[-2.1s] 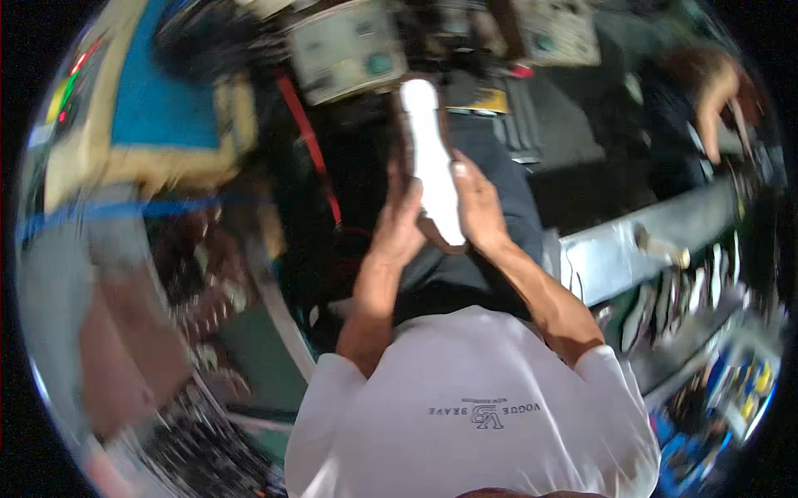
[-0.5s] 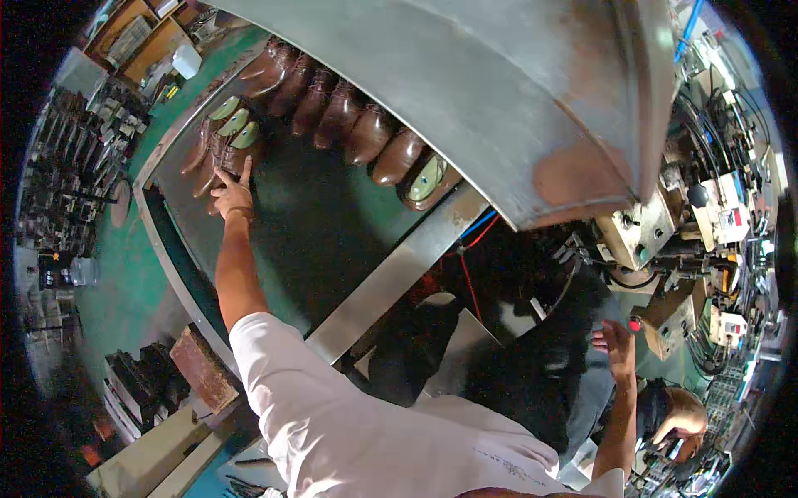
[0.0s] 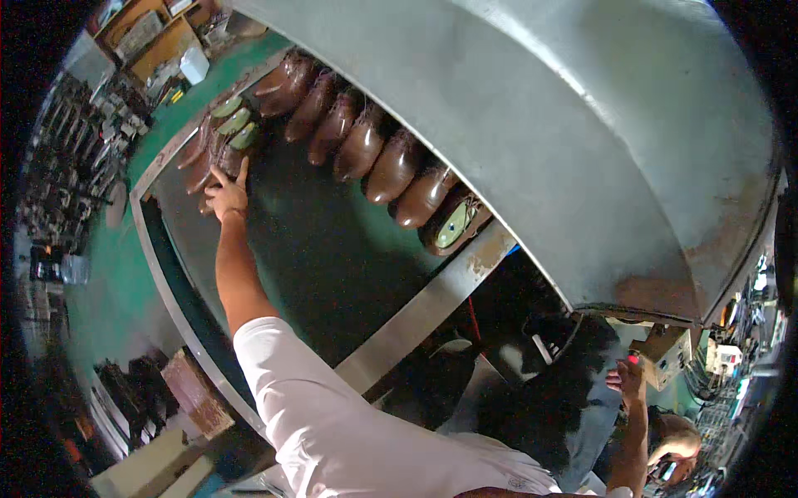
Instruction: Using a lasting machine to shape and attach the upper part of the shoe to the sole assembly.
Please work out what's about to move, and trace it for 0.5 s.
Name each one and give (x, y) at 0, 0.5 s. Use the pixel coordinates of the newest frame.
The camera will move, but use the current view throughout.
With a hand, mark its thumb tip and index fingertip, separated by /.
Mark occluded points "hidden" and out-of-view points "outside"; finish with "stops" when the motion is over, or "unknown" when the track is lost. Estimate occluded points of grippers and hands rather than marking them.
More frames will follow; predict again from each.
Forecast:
left hand: (231, 187)/(245, 155) (314, 167)/(320, 167)
right hand: (626, 365)/(618, 362) (584, 483)/(583, 484)

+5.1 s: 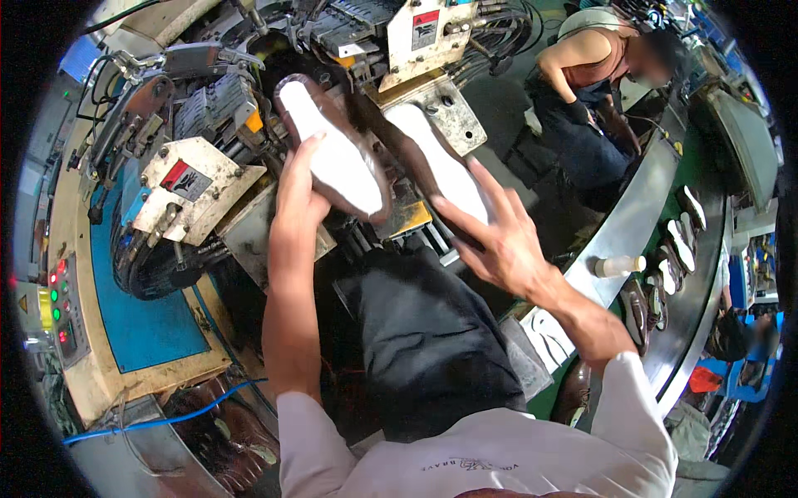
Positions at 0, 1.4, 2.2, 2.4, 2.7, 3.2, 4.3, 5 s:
brown leather shoe with white insole: (332, 149) (353, 284) (395, 331) (436, 332) (440, 341) (445, 338) (451, 333) (448, 339)
metal lasting pliers: (546, 336) (546, 336) (546, 336) (546, 336) (543, 332) (546, 325) (473, 347) (474, 338)
left hand: (313, 133)/(327, 133) (342, 289)/(335, 278) (334, 339)/(325, 309) (398, 368)/(373, 341) (438, 361)/(412, 340) (428, 345)/(415, 330) (447, 351)/(419, 322) (447, 348)/(415, 320)
right hand: (463, 244)/(435, 203) (284, 93)/(284, 86) (439, 341)/(415, 301) (486, 285)/(480, 263) (536, 333)/(548, 317) (547, 326)/(534, 323) (481, 351)/(494, 343) (486, 334)/(488, 323)

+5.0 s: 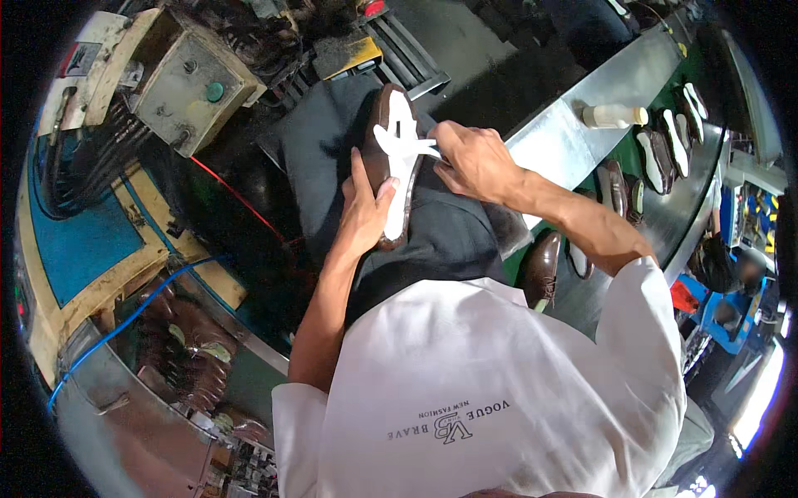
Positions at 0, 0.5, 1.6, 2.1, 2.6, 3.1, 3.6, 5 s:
brown leather shoe with white insole: (393, 166) (383, 171) (371, 183) (371, 182) (375, 172) (410, 158) (230, 243) (239, 410)
metal lasting pliers: (418, 147) (417, 158) (413, 169) (411, 180) (496, 161) hidden hidden hidden
left hand: (394, 181)/(351, 148) (393, 195)/(351, 154) (400, 205)/(351, 156) (401, 219)/(353, 163) (396, 223)/(350, 161) (354, 198)/(390, 136) (284, 238)/(277, 200) (260, 399)/(245, 399)
right hand: (443, 157)/(445, 143) (444, 162)/(446, 149) (442, 165)/(441, 152) (437, 185)/(437, 170) (507, 182)/(508, 166) (446, 182)/(439, 120) (303, 219)/(300, 181) (380, 116)/(385, 125)

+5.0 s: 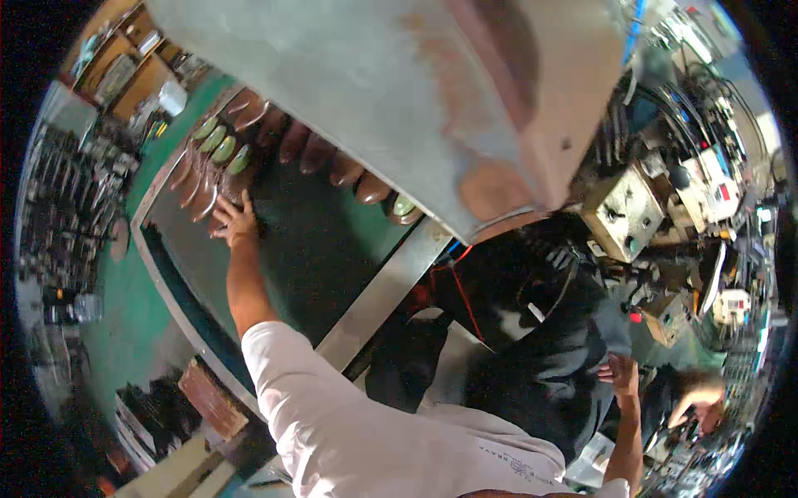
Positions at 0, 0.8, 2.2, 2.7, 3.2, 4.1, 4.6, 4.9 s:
brown leather shoe with white insole: (554, 474) (554, 474) (629, 385) (631, 397) (630, 396) (618, 393) (613, 392) (644, 375)
left hand: (242, 217)/(240, 190) (557, 269)/(556, 258) (648, 356)/(653, 348) (634, 362)/(646, 359) (641, 360)/(645, 355) (635, 358)/(633, 357) (625, 368)/(632, 351) (655, 384)/(664, 345)
right hand: (629, 354)/(608, 352) outside (603, 404)/(607, 385) (630, 380)/(648, 376) (642, 370)/(644, 365) (632, 382)/(625, 367) (606, 389)/(615, 384) (597, 398)/(633, 386)

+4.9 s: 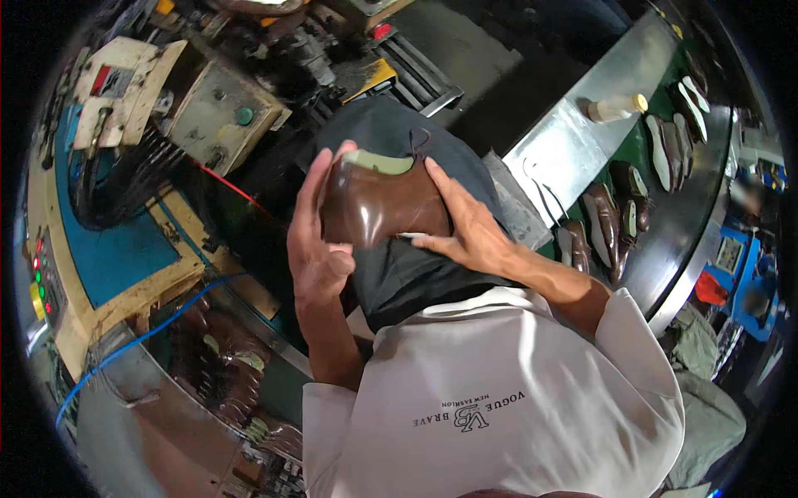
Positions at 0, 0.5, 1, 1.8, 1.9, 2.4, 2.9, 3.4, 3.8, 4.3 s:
brown leather shoe with white insole: (262, 5) (262, 5) (262, 5) outside outside (181, 121) (282, 137) (293, 126) (258, 143) (253, 305)
brown leather shoe with white insole: (384, 199) (368, 190) (350, 206) outside outside outside outside hidden hidden hidden
left hand: (374, 235)/(335, 148) (359, 219)/(330, 165) (296, 191)/(299, 179) outside (192, 18)/outside (161, 166)/(227, 90) (248, 149)/(299, 123) (263, 129)/(299, 117) (289, 172)/(236, 151) (291, 317)/(252, 328)
right hand: (425, 242)/(437, 158) (410, 212)/(398, 142) (404, 237)/(360, 240) (394, 47)/(339, 1) (346, 16)/outside (269, 16)/outside outside outside outside (395, 117)/(376, 105)

